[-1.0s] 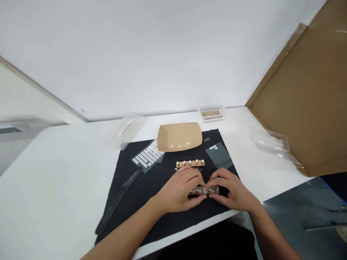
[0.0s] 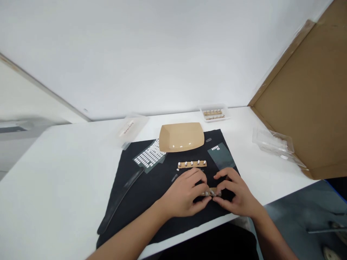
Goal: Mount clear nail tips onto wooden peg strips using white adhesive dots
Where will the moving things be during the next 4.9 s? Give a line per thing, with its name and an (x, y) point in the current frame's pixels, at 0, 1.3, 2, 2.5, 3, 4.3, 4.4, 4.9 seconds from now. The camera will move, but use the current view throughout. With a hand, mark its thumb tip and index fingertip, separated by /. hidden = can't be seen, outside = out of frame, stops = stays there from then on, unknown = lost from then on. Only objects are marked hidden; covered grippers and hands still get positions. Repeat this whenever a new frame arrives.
left hand: (209, 196)/(208, 194) (201, 194)/(201, 192) (197, 193)/(201, 192) (195, 186)/(199, 189) (194, 192)/(197, 192) (193, 194)/(195, 194) (193, 194)/(193, 195) (195, 196)/(195, 196)
right hand: (217, 197)/(218, 194) (212, 198)/(210, 186) (214, 199)/(211, 183) (215, 198)/(211, 184) (209, 197)/(207, 191) (209, 197)/(207, 191) (209, 197)/(206, 193) (209, 197)/(205, 194)

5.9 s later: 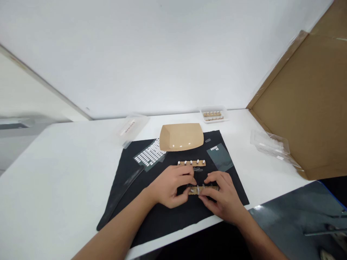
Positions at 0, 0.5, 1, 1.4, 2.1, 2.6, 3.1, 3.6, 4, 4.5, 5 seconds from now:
wooden peg strip with clear nail tips: (204, 191) (204, 190) (204, 189) (204, 189) (203, 189) (204, 189) (204, 189) (204, 189) (205, 187) (205, 184) (230, 139)
left hand: (188, 189)/(196, 189) (183, 192)/(188, 192) (185, 188)/(190, 190) (188, 186)/(193, 189) (193, 196)/(195, 187) (192, 194)/(196, 189) (192, 198)/(195, 186) (192, 192)/(196, 187) (192, 190)/(200, 183) (195, 188)/(197, 171) (181, 160)/(188, 155)
right hand: (204, 193)/(201, 193) (203, 195)/(196, 189) (203, 195)/(196, 191) (203, 196)/(195, 192) (212, 189)/(212, 173) (211, 189)/(209, 175) (220, 185)/(222, 173) (223, 188)/(223, 180) (217, 194)/(217, 179) (217, 187)/(215, 181) (240, 143)/(240, 140)

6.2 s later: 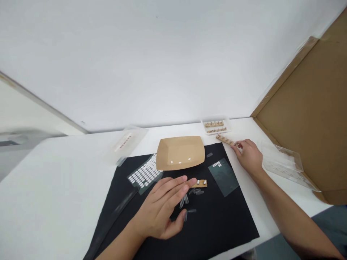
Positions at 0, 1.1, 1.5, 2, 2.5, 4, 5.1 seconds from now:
left hand: (180, 205)/(189, 187) (181, 204)/(193, 186) (182, 203)/(195, 186) (183, 203)/(196, 187) (182, 203)/(197, 187) (180, 200)/(189, 195) (188, 187)/(189, 183)
right hand: (233, 145)/(236, 146) (233, 149)/(235, 150) (227, 153)/(231, 153) (237, 147)/(239, 147) (221, 156)/(218, 148) (221, 171)/(218, 160) (221, 163)/(219, 161)

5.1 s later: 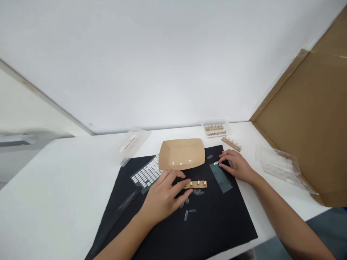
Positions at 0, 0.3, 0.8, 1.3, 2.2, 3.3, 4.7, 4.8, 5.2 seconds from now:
right hand: (221, 165)/(218, 163) (221, 165)/(219, 164) (221, 165)/(219, 164) (221, 166)/(218, 163) (221, 164)/(218, 157) (205, 145)/(210, 132) (200, 185)/(196, 176) (200, 190)/(196, 175) (201, 192)/(203, 180)

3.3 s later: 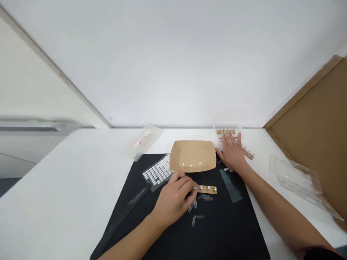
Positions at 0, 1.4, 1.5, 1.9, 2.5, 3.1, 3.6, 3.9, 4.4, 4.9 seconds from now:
tan paper tray: (193, 156) (193, 156) (193, 156) (193, 156) (193, 156) (193, 156) (193, 156) (193, 157) (198, 162) (201, 165)
small peg with white dot: (215, 188) (216, 188) (215, 188) (215, 185) (216, 182) (218, 182) (218, 177) (220, 172) (220, 169) (217, 171)
left hand: (196, 186)/(196, 191) (198, 189)/(196, 190) (198, 191)/(197, 189) (197, 190)/(194, 190) (196, 188)/(195, 188) (200, 191)/(195, 185) (174, 174)/(186, 163) (179, 172)/(185, 171) (184, 175)/(190, 177) (189, 185)/(197, 184)
right hand: (216, 148)/(222, 136) (211, 190)/(207, 180) (210, 195)/(206, 179) (210, 197)/(213, 185) (214, 185)/(216, 183) (217, 184)/(218, 185) (218, 177)/(218, 179) (220, 171)/(219, 173) (221, 169)/(219, 171) (219, 172)/(216, 171)

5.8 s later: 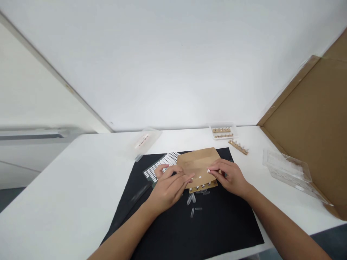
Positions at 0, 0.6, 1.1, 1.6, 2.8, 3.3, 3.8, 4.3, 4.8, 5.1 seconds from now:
small peg with white dot: (209, 171) (200, 182) (199, 185) (200, 184) (196, 184) (194, 186) (197, 186) (199, 188) (201, 194) (199, 187)
left hand: (185, 178)/(194, 176) (193, 185)/(200, 184) (194, 184)/(198, 183) (192, 183)/(197, 182) (192, 181)/(196, 182) (190, 183)/(190, 190) (193, 183)/(194, 188) (197, 187)/(198, 188) (197, 192)/(198, 194) (197, 185)/(197, 186)
right hand: (211, 172)/(207, 171) (200, 186)/(199, 188) (200, 188)/(200, 187) (198, 189)/(200, 184) (197, 186)/(201, 186) (196, 188)/(199, 188) (196, 189)/(200, 190) (201, 189)/(203, 188) (202, 197)/(202, 196) (201, 189)/(202, 189)

